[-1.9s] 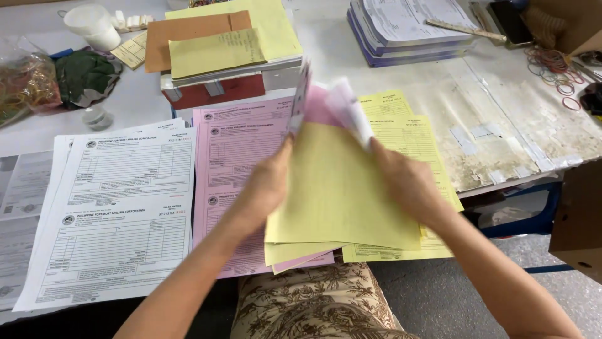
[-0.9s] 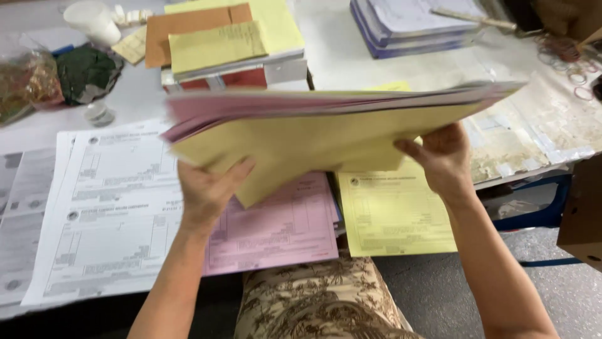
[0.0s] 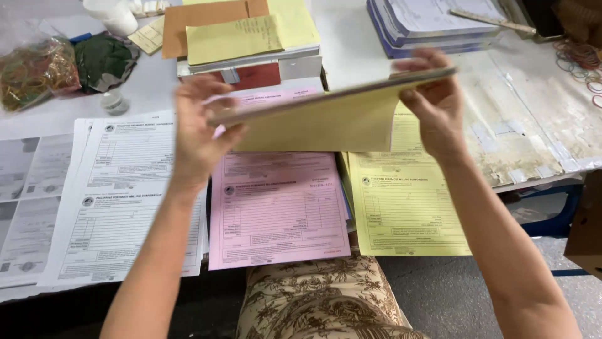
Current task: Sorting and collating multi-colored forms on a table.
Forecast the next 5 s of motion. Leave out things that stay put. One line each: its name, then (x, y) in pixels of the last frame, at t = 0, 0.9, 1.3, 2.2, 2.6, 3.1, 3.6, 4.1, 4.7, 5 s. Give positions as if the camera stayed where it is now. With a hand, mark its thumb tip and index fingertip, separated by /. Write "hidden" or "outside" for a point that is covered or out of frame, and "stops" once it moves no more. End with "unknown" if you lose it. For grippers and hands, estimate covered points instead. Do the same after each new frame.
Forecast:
bundle of yellow, pink and white forms: (325, 118) (320, 118) (321, 133) (309, 157) (466, 86) (481, 140) stops
collated set of white, pink and yellow forms: hidden hidden hidden hidden hidden hidden hidden (139, 206) (141, 146) (262, 152)
white printed form: hidden hidden hidden hidden hidden hidden hidden hidden (144, 227) (140, 211)
left hand: (252, 129)/(214, 81) (230, 144)/(180, 108) (234, 148)/(240, 107) (215, 175)/(174, 132) (286, 225)/(285, 193) (304, 235)/(285, 193) (163, 274)/(160, 255) (52, 336)/(47, 319) (154, 291)/(149, 270) (148, 290)/(149, 275)
right hand: (400, 96)/(424, 52) (407, 111)/(430, 84) (414, 101)/(437, 76) (395, 150)/(402, 119) (514, 109)/(531, 97) (528, 168)/(540, 159) (343, 182)/(332, 157) (152, 279)/(147, 273) (174, 137)/(162, 108) (283, 238)/(277, 215)

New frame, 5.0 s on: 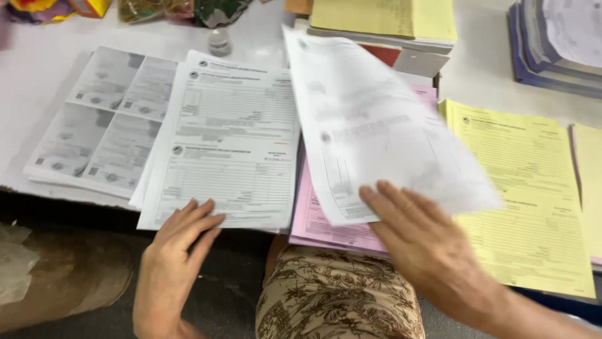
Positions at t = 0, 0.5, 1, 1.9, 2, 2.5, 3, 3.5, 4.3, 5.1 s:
collated set of white, pink and yellow forms: (381, 132) (405, 169) (561, 173) (415, 87) (325, 103) (325, 67) (396, 184) (398, 183) (581, 206) (535, 199)
white printed form: (226, 151) (230, 157) (234, 152) (263, 153) (248, 172) hidden hidden hidden hidden hidden
white printed form: hidden hidden hidden hidden hidden (247, 167) (219, 130) (253, 152) (350, 176) (353, 170)
left hand: (216, 233)/(219, 217) (219, 239)/(216, 237) (181, 204)/(171, 195) (255, 231)/(255, 223) (256, 230)/(255, 223) (229, 250)/(236, 231) (231, 191)/(238, 174) (260, 202)/(277, 189) (353, 246)/(355, 240) (352, 242)/(367, 217)
right hand: (374, 230)/(374, 204) (392, 232)/(386, 229) (558, 278)/(545, 261) (385, 184)/(368, 168) (302, 213)/(297, 184) (393, 85)/(370, 54) (375, 267)/(378, 253) (388, 255)/(384, 249) (543, 291)/(538, 275) (547, 262)/(548, 248)

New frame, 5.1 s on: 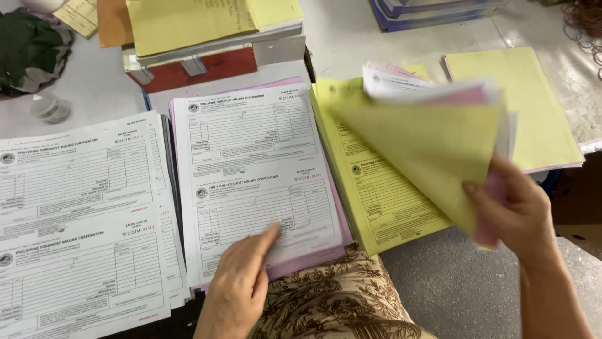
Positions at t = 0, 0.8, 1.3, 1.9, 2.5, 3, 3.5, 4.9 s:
collated set of white, pink and yellow forms: (433, 141) (359, 63) (442, 146) (431, 150) (229, 209) (499, 97) (464, 92) (502, 67)
white printed form: (75, 235) (75, 235) (144, 222) (201, 211) hidden hidden hidden hidden
white printed form: hidden hidden hidden (68, 245) (68, 245) (68, 245) (79, 233) (349, 171)
right hand: (458, 199)/(456, 184) (379, 127)/(369, 75) (457, 249)/(447, 224) (461, 242)/(453, 228) (255, 279)/(236, 254) (447, 183)/(451, 133) (572, 108)/(547, 87) (564, 84)/(504, 50)

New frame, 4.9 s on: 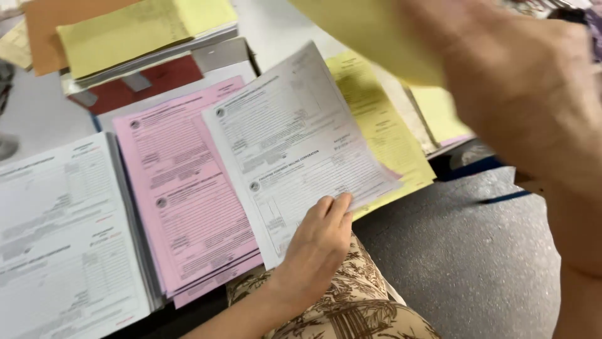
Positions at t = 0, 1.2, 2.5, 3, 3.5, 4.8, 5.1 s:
collated set of white, pink and yellow forms: (386, 33) (268, 42) (285, 93) (468, 89) (445, 84) stops
collated set of white, pink and yellow forms: hidden hidden hidden hidden (38, 254) (96, 98) (259, 141)
left hand: (323, 232)/(343, 212) (154, 142)/outside (121, 197)/outside unknown
right hand: (448, 43)/(387, 18) (467, 0)/outside (391, 69)/(404, 46) (515, 109)/(550, 102) (114, 299)/(101, 277) (207, 191)/(149, 202) (285, 246)/(271, 221)

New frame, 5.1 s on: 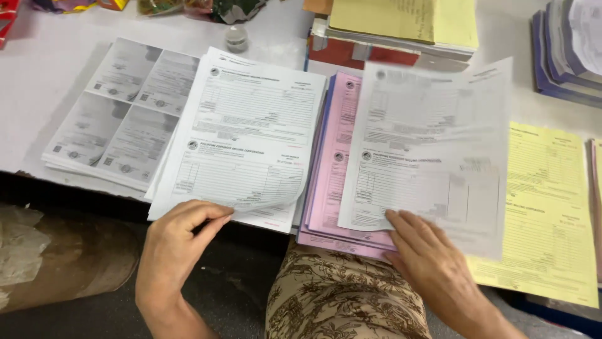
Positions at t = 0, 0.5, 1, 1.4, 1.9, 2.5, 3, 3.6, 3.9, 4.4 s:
collated set of white, pink and yellow forms: (428, 155) (432, 173) (574, 119) (534, 195) (512, 199) (412, 151) (390, 169) (518, 174) (497, 192) (541, 185)
white printed form: (245, 141) (246, 139) (254, 149) (271, 137) (370, 158) (321, 191) hidden hidden hidden hidden
white printed form: hidden hidden hidden hidden (269, 142) (269, 142) (254, 144) (378, 167) stops
left hand: (226, 221)/(224, 208) (204, 188)/(196, 173) (248, 230)/(243, 224) (248, 194)/(253, 182) (361, 258)/(366, 231) (350, 258)/(347, 245) (221, 195)/(223, 177) (354, 265)/(360, 248) (346, 241)/(344, 233) (347, 252)/(344, 245)
right hand: (391, 257)/(392, 227) (398, 243)/(404, 244) outside (514, 291)/(510, 278) (512, 283)/(517, 275) (378, 263)/(388, 230) (426, 200)/(415, 163) (526, 279)/(523, 276) (517, 296)/(521, 292) (542, 250)/(549, 239)

